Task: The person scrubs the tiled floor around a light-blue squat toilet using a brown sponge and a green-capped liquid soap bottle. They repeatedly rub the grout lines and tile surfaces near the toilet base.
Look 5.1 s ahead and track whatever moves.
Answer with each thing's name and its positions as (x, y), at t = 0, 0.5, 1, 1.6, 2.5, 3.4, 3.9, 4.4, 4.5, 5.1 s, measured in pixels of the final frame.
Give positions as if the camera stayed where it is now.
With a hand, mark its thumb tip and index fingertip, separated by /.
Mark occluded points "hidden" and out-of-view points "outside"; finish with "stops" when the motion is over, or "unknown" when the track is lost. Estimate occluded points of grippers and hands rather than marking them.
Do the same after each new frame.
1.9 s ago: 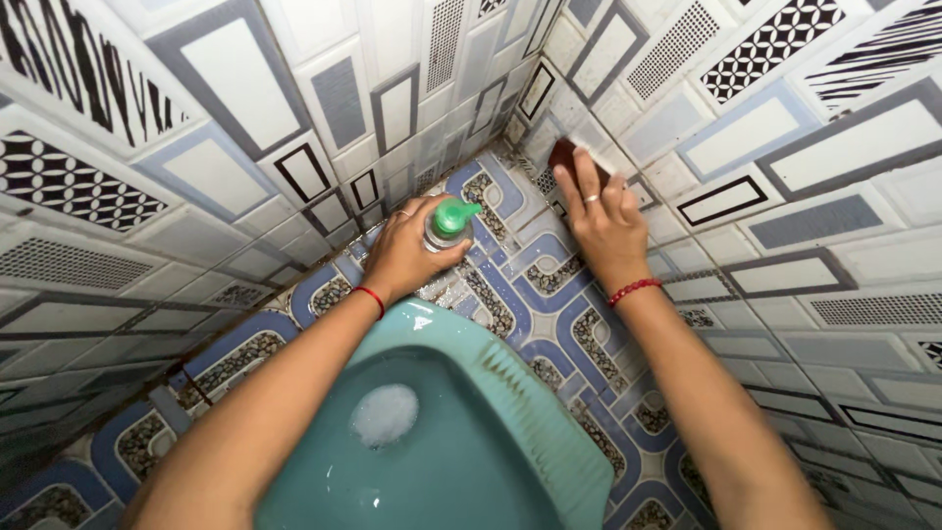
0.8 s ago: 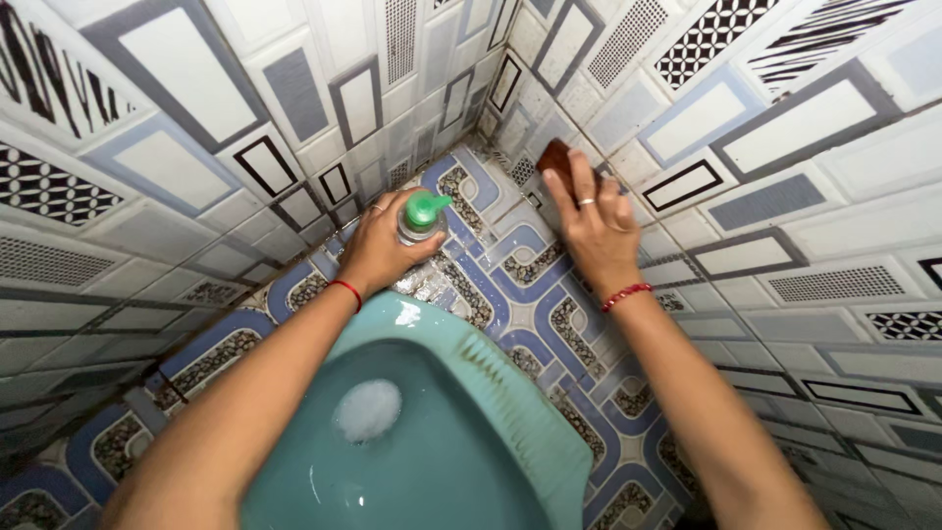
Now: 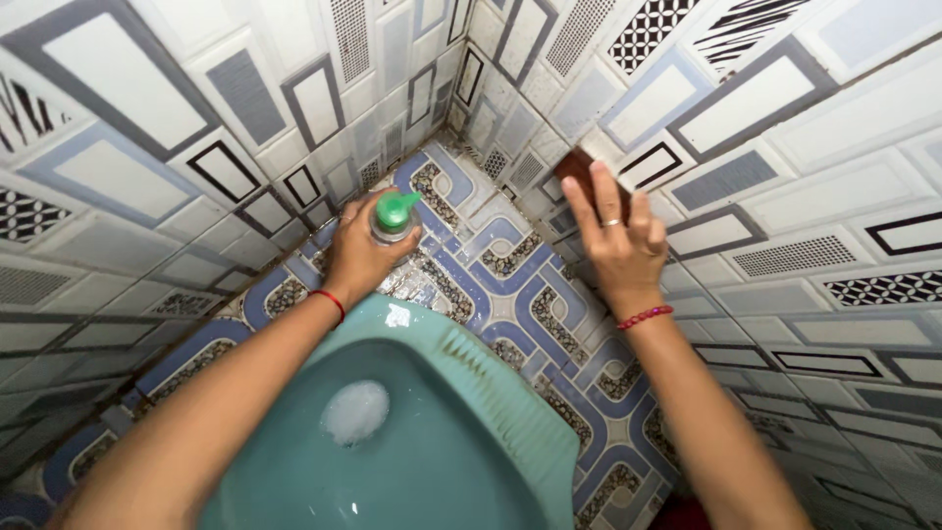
brown wooden scrub brush: (589, 178) (554, 228) (569, 252) (682, 219) (582, 274) (615, 240) (575, 172) (568, 256) (577, 257) (595, 202)
clear soap bottle with green pump cap: (391, 218) (444, 252) (447, 252) (452, 249) (454, 252) (447, 246) (446, 248) (449, 252) (449, 250) (442, 247)
left hand: (416, 237)/(391, 194) (464, 271)/(449, 222) (466, 273)/(452, 223) (472, 277)/(456, 225) (471, 277)/(456, 220) (470, 260)/(457, 220) stops
right hand: (593, 203)/(570, 175) (565, 256)/(542, 226) (585, 273)/(555, 241) (691, 246)/(672, 214) (588, 299)/(564, 266) (621, 259)/(604, 233) (584, 196)/(560, 161) (576, 283)/(550, 250) (587, 281)/(559, 250) (601, 232)/(586, 200)

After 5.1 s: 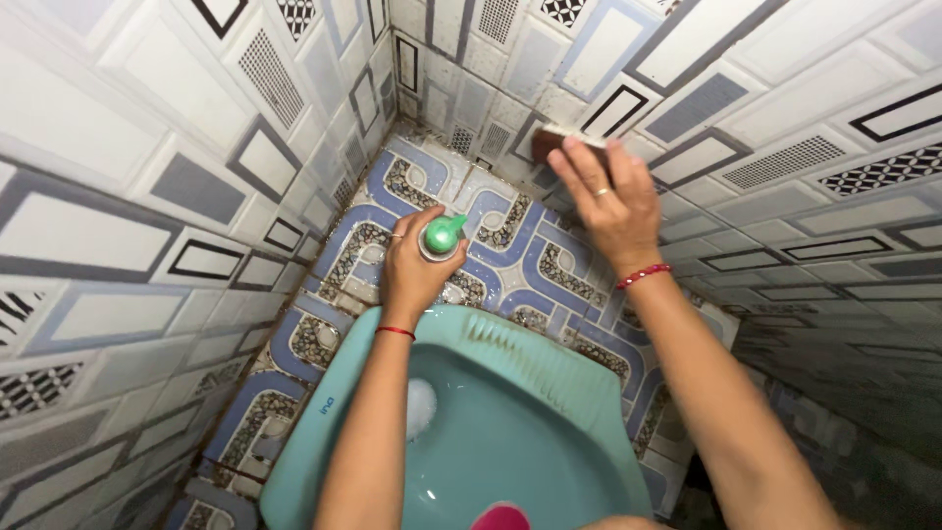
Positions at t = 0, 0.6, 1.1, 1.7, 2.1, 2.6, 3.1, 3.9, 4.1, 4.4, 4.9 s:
brown wooden scrub brush: (571, 150) (624, 183) (619, 174) (629, 182) (634, 189) (624, 195) (618, 208) (699, 260) (740, 256) (759, 220) (668, 243)
clear soap bottle with green pump cap: (439, 238) (439, 242) (438, 238) (440, 242) (442, 241) (440, 243) (448, 239) (455, 240) (473, 249) (518, 267) (528, 265)
left hand: (465, 247)/(440, 210) (462, 247)/(440, 209) (460, 246)/(440, 208) (463, 249)/(443, 211) (466, 248)/(448, 210) (465, 247)/(445, 211) (478, 254)/(456, 213) (487, 253)/(460, 209) (504, 262)/(481, 219) (545, 285)/(526, 236) (555, 287)/(536, 234)
right hand: (585, 177)/(562, 151) (644, 204)/(607, 183) (647, 199)/(615, 175) (657, 197)/(617, 176) (662, 207)/(622, 186) (647, 213)/(611, 189) (635, 231)/(606, 208) (720, 280)/(691, 256) (754, 270)/(733, 250) (764, 243)/(759, 221) (680, 262)/(654, 246)

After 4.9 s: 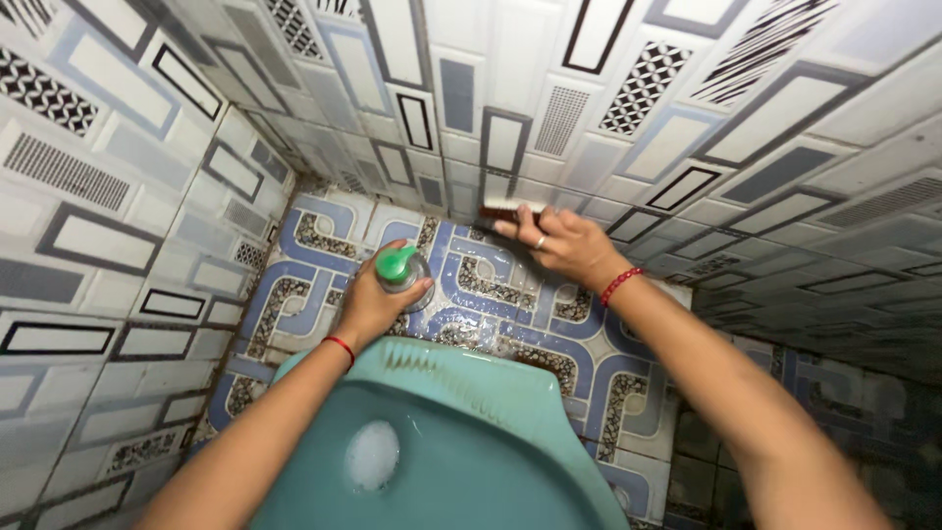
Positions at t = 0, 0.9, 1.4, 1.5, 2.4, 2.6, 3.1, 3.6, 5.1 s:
brown wooden scrub brush: (514, 213) (599, 231) (632, 172) (604, 186) (569, 245) (576, 255) (626, 253) (658, 226) (644, 257)
clear soap bottle with green pump cap: (400, 272) (398, 272) (400, 271) (403, 270) (429, 276) (448, 276) (447, 277) (446, 277) (474, 274)
left hand: (430, 286)/(404, 242) (422, 291)/(395, 248) (424, 292)/(399, 248) (427, 293)/(402, 250) (452, 291)/(432, 244) (470, 293)/(452, 243) (469, 298)/(452, 246) (468, 298)/(450, 246) (493, 296)/(479, 247)
right hand: (539, 228)/(494, 220) (620, 246)/(586, 229) (650, 193)/(626, 172) (633, 202)/(594, 186) (599, 258)/(553, 246) (600, 270)/(560, 255) (651, 268)/(608, 253) (678, 233)/(645, 217) (664, 278)/(633, 257)

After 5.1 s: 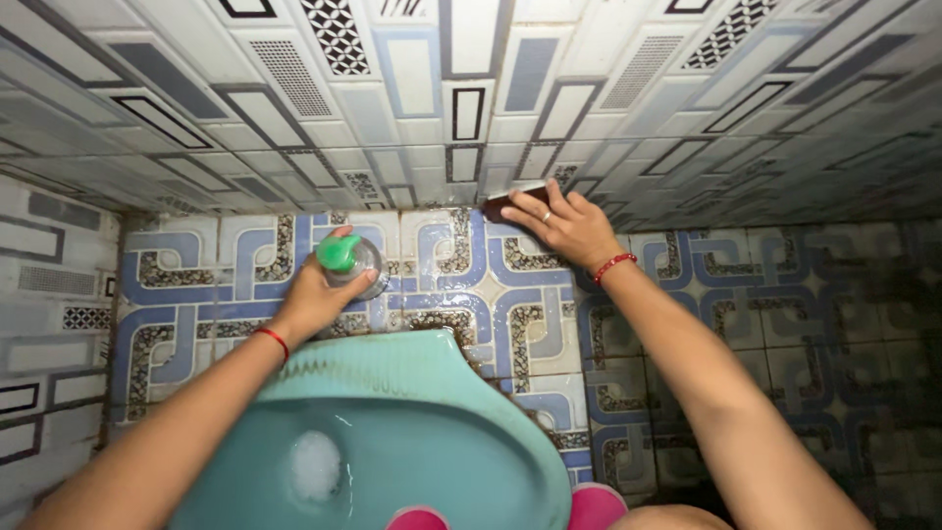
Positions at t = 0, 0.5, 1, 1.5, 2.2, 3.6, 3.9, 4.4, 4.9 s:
brown wooden scrub brush: (517, 202) (549, 167) (566, 142) (530, 197) (529, 191) (497, 123) (535, 95) outside (560, 98)
right hand: (541, 218)/(505, 205) (567, 179)/(534, 164) (571, 164)/(575, 131) (540, 212)/(511, 196) (547, 200)/(508, 184) (520, 135)/(470, 123) (553, 113)/(516, 92) (632, 9)/outside (579, 120)/(549, 96)

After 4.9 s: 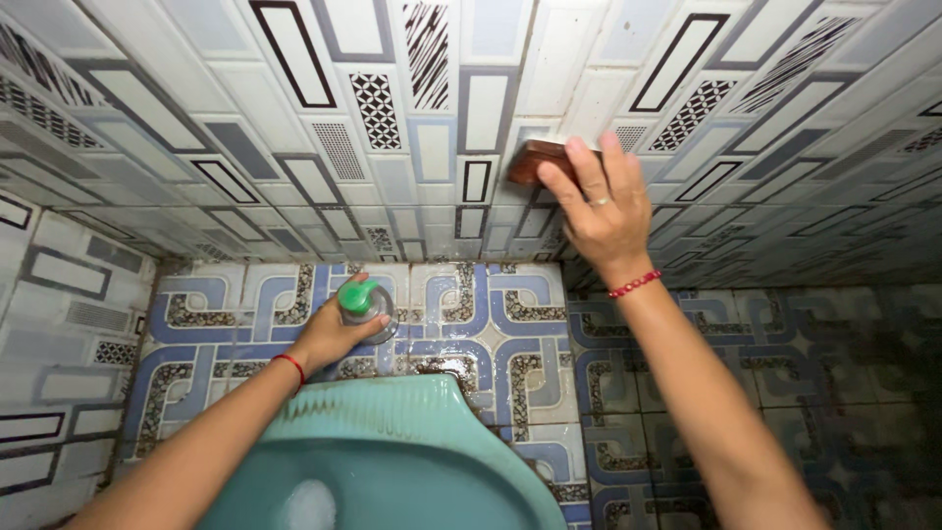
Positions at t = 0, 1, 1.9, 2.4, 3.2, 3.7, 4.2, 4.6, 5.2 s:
brown wooden scrub brush: (556, 165) (471, 196) (490, 231) (423, 185) (419, 255) (477, 256) (436, 252) (402, 251) (373, 249)
clear soap bottle with green pump cap: (364, 306) (372, 310) (371, 311) (369, 315) (362, 303) (370, 303) (362, 299) (321, 295) (311, 300)
left hand: (386, 322)/(366, 275) (391, 327)/(371, 280) (385, 332)/(358, 289) (360, 352)/(345, 292) (375, 327)/(358, 276) (383, 326)/(370, 273) (375, 320)/(366, 276) (339, 309)/(320, 276) (327, 314)/(309, 278)
right hand: (573, 182)/(547, 164) (488, 209)/(452, 195) (517, 244)/(478, 233) (456, 193)/(405, 193) (446, 264)/(400, 260) (499, 276)/(463, 264) (461, 264)/(419, 256) (420, 268)/(382, 256) (395, 266)/(353, 255)

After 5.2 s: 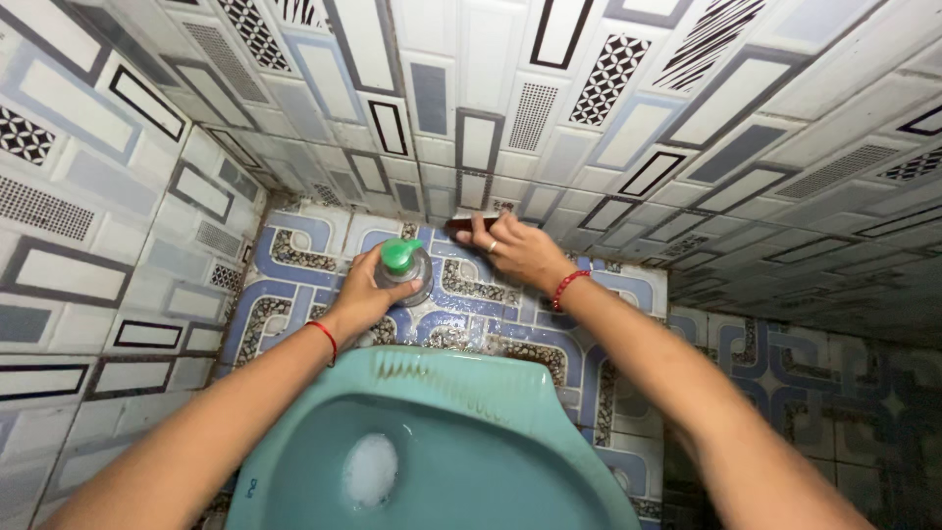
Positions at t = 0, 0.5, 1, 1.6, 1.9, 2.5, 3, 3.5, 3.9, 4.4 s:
brown wooden scrub brush: (475, 225) (512, 192) (596, 41) (480, 173) (464, 220) (458, 247) (451, 239) (436, 185) (409, 104) outside
clear soap bottle with green pump cap: (402, 268) (397, 269) (397, 269) (396, 274) (395, 278) (329, 292) (321, 294) stops
left hand: (418, 285)/(402, 245) (415, 290)/(397, 246) (414, 292)/(399, 247) (415, 298)/(401, 252) (410, 298)/(394, 252) (348, 302)/(324, 262) (342, 308)/(313, 267) stops
right hand: (494, 246)/(456, 228) (538, 205)/(490, 192) (630, 87)/(584, 23) (514, 176)/(465, 164) (494, 232)/(447, 215) (484, 259)/(448, 245) (483, 249)/(442, 237) (466, 191)/(415, 186) (446, 121)/(408, 109) (426, 41)/(365, 6)

